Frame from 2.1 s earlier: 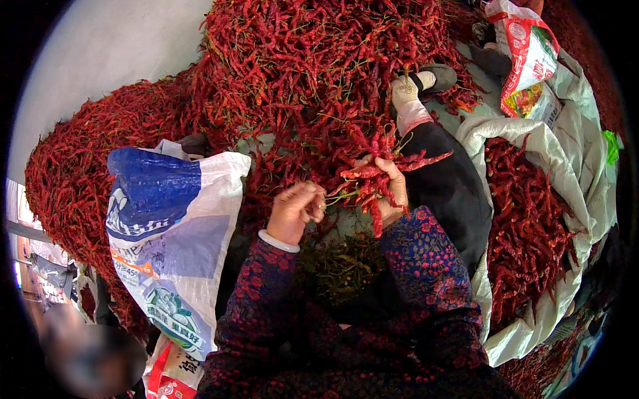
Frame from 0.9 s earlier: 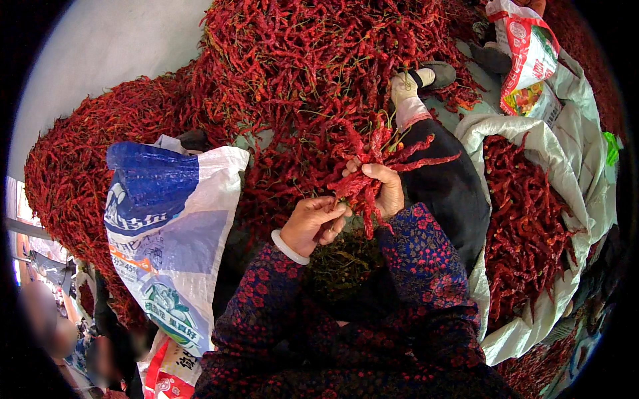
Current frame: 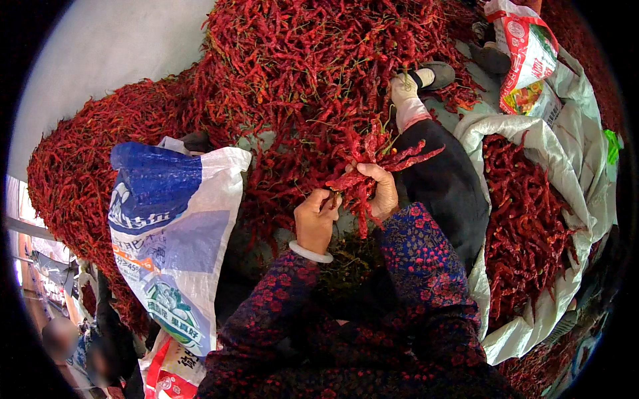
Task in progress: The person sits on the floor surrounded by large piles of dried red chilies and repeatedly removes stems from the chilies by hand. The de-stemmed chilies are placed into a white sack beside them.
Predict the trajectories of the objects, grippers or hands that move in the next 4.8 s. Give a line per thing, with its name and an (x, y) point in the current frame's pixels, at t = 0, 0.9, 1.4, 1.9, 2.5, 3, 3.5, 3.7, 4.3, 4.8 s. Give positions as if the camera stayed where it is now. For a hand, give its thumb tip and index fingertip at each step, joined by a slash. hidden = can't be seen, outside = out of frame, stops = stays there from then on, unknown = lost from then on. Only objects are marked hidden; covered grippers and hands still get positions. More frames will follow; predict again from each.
bunch of dried red chilies: (364, 172) (373, 178) (359, 178) (365, 168) (381, 172) (376, 175) (372, 179) (366, 181) (370, 180) (361, 181)
left hand: (336, 198)/(336, 197) (338, 248)/(337, 248) (326, 193)/(323, 193) (341, 182)/(336, 181) (328, 259)/(331, 251) (348, 203)/(349, 196) (352, 186)/(353, 190) (348, 186)/(348, 189) (346, 198)/(347, 195) (347, 201)/(350, 193)
right hand: (362, 167)/(355, 163) (381, 155)/(372, 152) (351, 185)/(347, 178) (349, 179)/(356, 160) (388, 156)/(378, 153) (385, 158)/(379, 156) (376, 166)/(368, 166) (372, 166)/(365, 166) (373, 165)/(366, 163) (366, 173)/(357, 171)

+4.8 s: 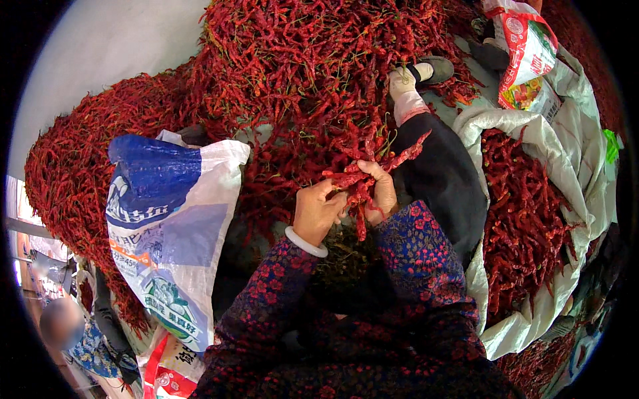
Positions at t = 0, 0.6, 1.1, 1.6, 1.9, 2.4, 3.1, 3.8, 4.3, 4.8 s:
bunch of dried red chilies: (361, 174) (360, 177) (359, 176) (363, 163) (362, 174) (362, 176) (371, 173) (365, 178) (364, 179) (352, 184)
left hand: (347, 193)/(351, 186) (336, 186)/(341, 179) (339, 190)/(337, 186) (335, 172)/(331, 174) (330, 186)/(333, 195) (340, 192)/(339, 196) (350, 289)/(356, 283) (344, 203)/(342, 195) (341, 204)/(337, 202) (329, 198)/(326, 198)
right hand: (366, 166)/(358, 163) (360, 165)/(356, 160) (356, 170)/(355, 165) (363, 160)/(372, 146) (367, 162)/(361, 157) (362, 164)/(357, 159) (375, 157)/(369, 152) (366, 165)/(363, 160) (364, 165)/(362, 161) (351, 175)/(347, 171)

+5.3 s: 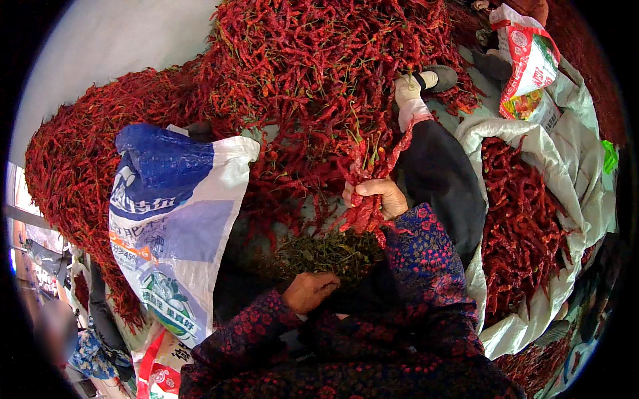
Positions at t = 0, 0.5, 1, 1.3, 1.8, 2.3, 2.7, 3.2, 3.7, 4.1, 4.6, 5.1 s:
bunch of dried red chilies: (367, 184) (369, 186) (375, 188) (368, 188) (363, 189) (357, 188) (352, 196) (343, 196) (343, 200) (344, 196) stops
single long red chili: hidden hidden (332, 175) (323, 179) (316, 192) (303, 229) hidden hidden hidden hidden hidden hidden
left hand: (333, 287)/(336, 281) (306, 239)/(308, 230) (282, 185)/(287, 177) (292, 188)/(293, 172) (285, 205)/(292, 193) (273, 226)/(281, 218) (320, 206)/(317, 202) (316, 215)/(317, 210) (303, 217)/(298, 216) (313, 253)/(319, 248) (333, 201)/(326, 196) (333, 200)/(327, 200)
right hand: (361, 188)/(350, 180) (374, 179)/(358, 179) (381, 196)/(351, 176) (376, 198)/(345, 181) (364, 196)/(340, 185) (360, 197)/(341, 185) (350, 205)/(328, 194) (336, 210)/(326, 191) (341, 224)/(319, 182) (340, 217)/(329, 175) (335, 221)/(323, 192) (334, 220)/(322, 194)

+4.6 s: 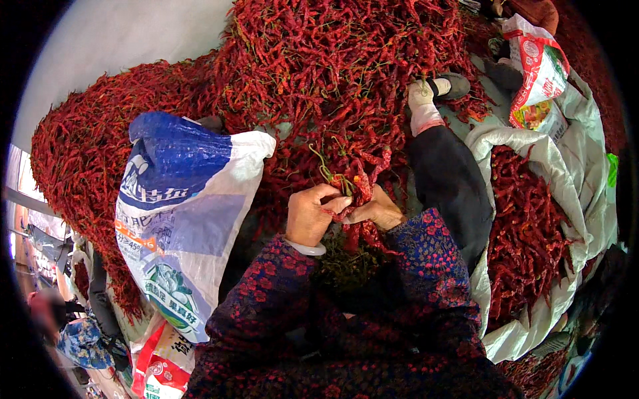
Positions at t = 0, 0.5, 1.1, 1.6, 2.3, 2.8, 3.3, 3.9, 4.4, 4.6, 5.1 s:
left hand: (348, 200)/(342, 195) (348, 200)/(342, 199) (337, 185)/(334, 184) (342, 191)/(339, 186) (330, 272)/(337, 259) (336, 194)/(343, 186) (336, 207)/(332, 207) (320, 185)/(315, 186) (330, 254)/(336, 243) (319, 201)/(321, 204) (308, 172)/(307, 167)
right hand: (349, 220)/(338, 191) (348, 219)/(337, 193) (349, 217)/(336, 182) (351, 213)/(342, 185) (360, 210)/(355, 170) (349, 219)/(345, 205) (351, 222)/(343, 206) (352, 209)/(349, 196) (364, 217)/(352, 172) (361, 222)/(346, 177) (357, 228)/(340, 183)

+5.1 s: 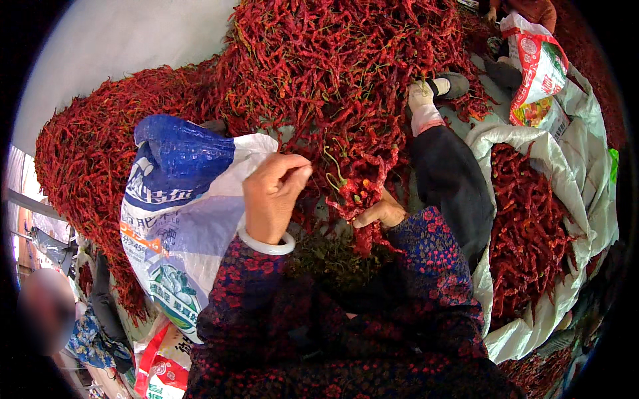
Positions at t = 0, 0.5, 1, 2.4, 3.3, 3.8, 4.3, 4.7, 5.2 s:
bunch of dried red chilies: (360, 200) (358, 211) (348, 211) (352, 211) (367, 219) (368, 212) (369, 212) (361, 210) (343, 216)
left hand: (308, 172)/(307, 167) (324, 207)/(327, 202) (300, 192)/(298, 192) (314, 199)/(311, 200) (326, 211)/(342, 208) (331, 203)/(334, 205) (310, 184)/(315, 186) (339, 203)/(336, 200) (295, 186)/(294, 181)
right hand: (358, 228)/(340, 184) (360, 236)/(336, 199) (355, 235)/(333, 195) (352, 234)/(332, 193) (365, 251)/(336, 205) (374, 240)/(341, 214) (371, 227)/(342, 201) (362, 225)/(340, 209) (339, 237)/(324, 194)

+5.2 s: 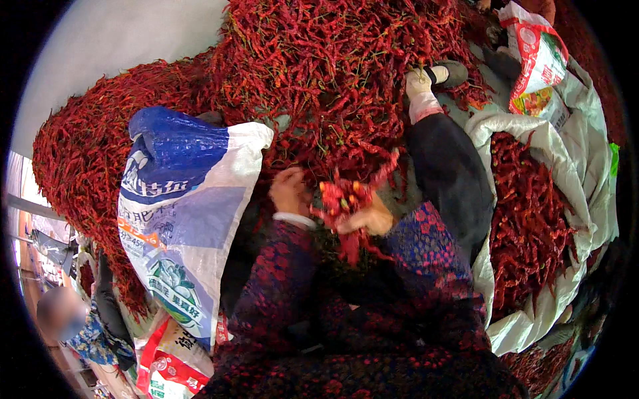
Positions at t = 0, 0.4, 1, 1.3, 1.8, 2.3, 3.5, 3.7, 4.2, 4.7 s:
bunch of dried red chilies: (347, 204) (376, 182) (379, 177) (386, 187) (407, 195) (406, 199) stops
handful of red chilies with stems: hidden hidden hidden hidden hidden hidden (363, 123) (361, 100) (328, 95) (315, 76)
left hand: (300, 174)/(298, 169) (340, 268)/(350, 255) (365, 195)/(361, 183) (375, 201)/(377, 186) (373, 209)/(378, 203) (357, 196)/(368, 182) (364, 145)/(360, 115) (360, 128)/(354, 103) (335, 110)/(330, 103) (325, 90)/(327, 95)
right hand: (343, 226)/(328, 182) (367, 188)/(363, 168) (367, 185)/(364, 169) (379, 194)/(368, 175) (403, 190)/(399, 181) (400, 191)/(400, 190) (393, 198)/(393, 191) stops

